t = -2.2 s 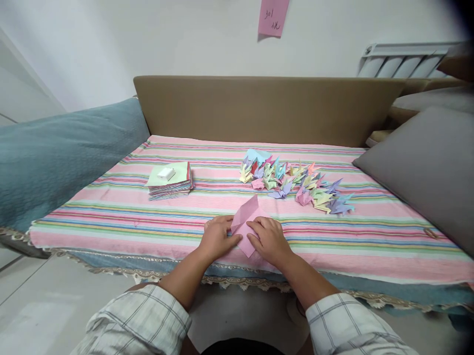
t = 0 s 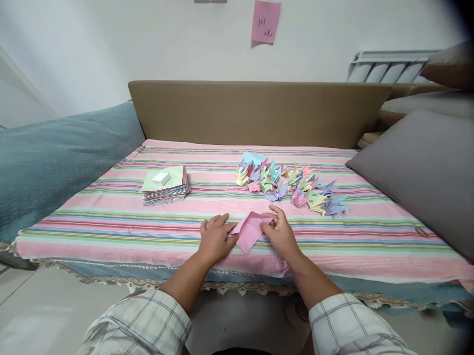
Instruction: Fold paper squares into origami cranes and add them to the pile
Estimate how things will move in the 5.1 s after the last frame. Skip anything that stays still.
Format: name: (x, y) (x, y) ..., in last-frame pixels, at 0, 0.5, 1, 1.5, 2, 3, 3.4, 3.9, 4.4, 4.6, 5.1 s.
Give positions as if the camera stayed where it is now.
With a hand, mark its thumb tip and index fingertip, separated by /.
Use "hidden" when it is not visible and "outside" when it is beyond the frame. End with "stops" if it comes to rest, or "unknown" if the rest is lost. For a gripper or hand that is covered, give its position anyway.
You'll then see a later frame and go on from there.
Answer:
left hand: (236, 236)/(239, 224) (237, 235)/(235, 233) (236, 234)/(235, 226) (236, 235)/(234, 231) (236, 236)/(239, 221) (235, 237)/(243, 225) (235, 237)/(244, 225) (233, 239)/(239, 229) (239, 247)/(238, 234) (248, 265)/(247, 241) (232, 240)/(239, 240)
right hand: (262, 222)/(268, 207) (258, 223)/(256, 213) (268, 215)/(250, 220) (253, 227)/(248, 225) (254, 229)/(247, 227) (265, 230)/(250, 224) (252, 233)/(243, 225) (256, 234)/(249, 230) (255, 236)/(249, 233) stops

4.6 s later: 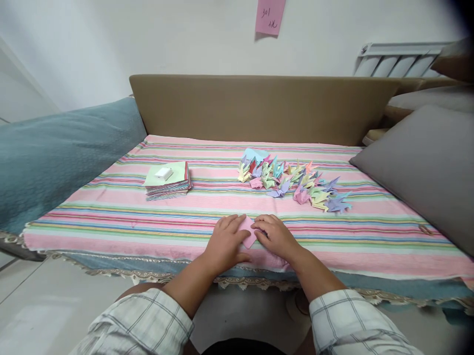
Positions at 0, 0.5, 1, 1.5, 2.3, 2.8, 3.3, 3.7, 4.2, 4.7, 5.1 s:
pink origami paper: (247, 231) (244, 224) (239, 226) stops
left hand: (250, 259)/(249, 236) (233, 234)/(241, 235) (223, 227)/(233, 216) (225, 231)/(233, 219) (226, 228)/(233, 218) (231, 226)/(235, 226) (232, 229)/(235, 228) (236, 232)/(239, 226) (236, 232)/(238, 228) (232, 231)/(238, 229) (243, 251)/(240, 230)
right hand: (256, 231)/(250, 228) (255, 231)/(251, 229) (252, 229)/(248, 226) (250, 228)/(248, 226) (250, 229)/(248, 221) (249, 230)/(246, 223) stops

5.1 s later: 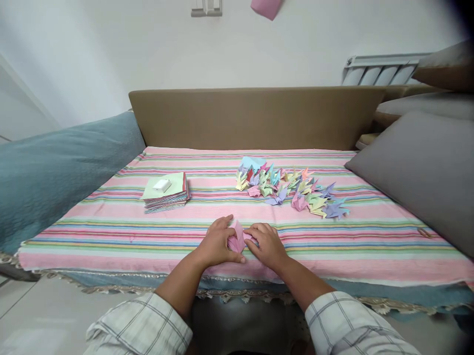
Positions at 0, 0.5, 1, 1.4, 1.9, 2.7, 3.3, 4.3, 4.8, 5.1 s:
pink origami paper: (238, 237) (238, 234) (240, 234) (240, 232) (244, 233) (250, 233) stops
left hand: (244, 263)/(240, 240) (241, 247)/(240, 245) (247, 248)/(241, 224) (247, 251)/(244, 235) (249, 251)/(244, 233) (253, 247)/(248, 237) (255, 241)/(250, 240) (248, 242)/(247, 240) stops
right hand: (246, 241)/(243, 232) (246, 240)/(243, 232) (249, 240)/(245, 232) (249, 239)/(245, 233) (252, 239)/(247, 234) (255, 230)/(251, 224) (258, 243)/(252, 238) (256, 237)/(259, 240) (256, 237)/(259, 239) (258, 236)/(259, 232)

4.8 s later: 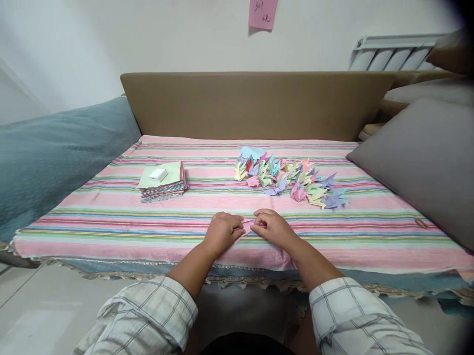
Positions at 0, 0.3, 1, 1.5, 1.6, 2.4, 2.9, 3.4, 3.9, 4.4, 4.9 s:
pink origami paper: (248, 225) (249, 226) (250, 226) (251, 225) (251, 225) (251, 225) (250, 225) (239, 227) (235, 228) stops
left hand: (244, 231)/(243, 233) (244, 231)/(242, 232) (245, 231)/(248, 225) (246, 230)/(249, 228) (246, 230)/(250, 228) (246, 230)/(249, 229) (246, 229)/(248, 229) (237, 235)/(235, 228) (229, 234)/(227, 233) (230, 225)/(228, 221) (228, 225)/(229, 221)
right hand: (253, 227)/(257, 229) (255, 226)/(256, 222) (258, 222)/(253, 223) (263, 223)/(253, 222) (263, 223)/(253, 222) (259, 224)/(257, 225) (261, 226)/(250, 221) (247, 231)/(244, 228) (244, 229)/(243, 229) (243, 229)/(242, 226) (243, 230)/(239, 224)

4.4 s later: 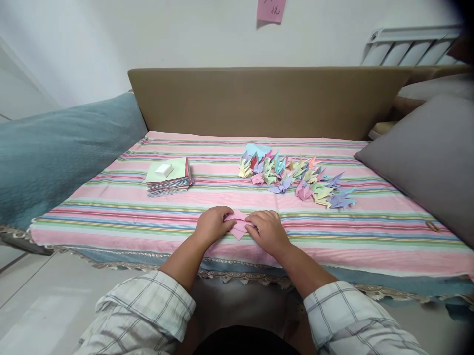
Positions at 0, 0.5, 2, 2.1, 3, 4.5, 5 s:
left hand: (234, 221)/(232, 217) (232, 221)/(233, 217) (232, 223)/(228, 231) (232, 223)/(227, 231) (229, 225)/(227, 224) (237, 237)/(248, 218) (246, 251)/(251, 227)
right hand: (246, 225)/(245, 222) (246, 226)/(242, 220) (245, 224)/(243, 223) (244, 224)/(243, 224) (244, 224)/(245, 228) (246, 223)/(244, 218) (259, 221)/(256, 220)

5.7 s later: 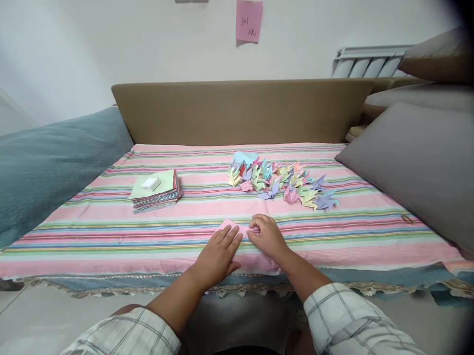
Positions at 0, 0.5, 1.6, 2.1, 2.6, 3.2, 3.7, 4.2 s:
left hand: (238, 264)/(244, 236) (237, 264)/(243, 236) (236, 265)/(243, 235) (235, 265)/(241, 234) (235, 264)/(240, 234) (235, 265)/(242, 233) (238, 258)/(236, 224) (231, 257)/(237, 242)
right hand: (250, 232)/(249, 228) (260, 229)/(256, 230) (261, 237)/(257, 216) (249, 248)/(240, 226) (250, 253)/(246, 235) (242, 255)/(237, 231) (241, 258)/(236, 235) (241, 262)/(237, 242)

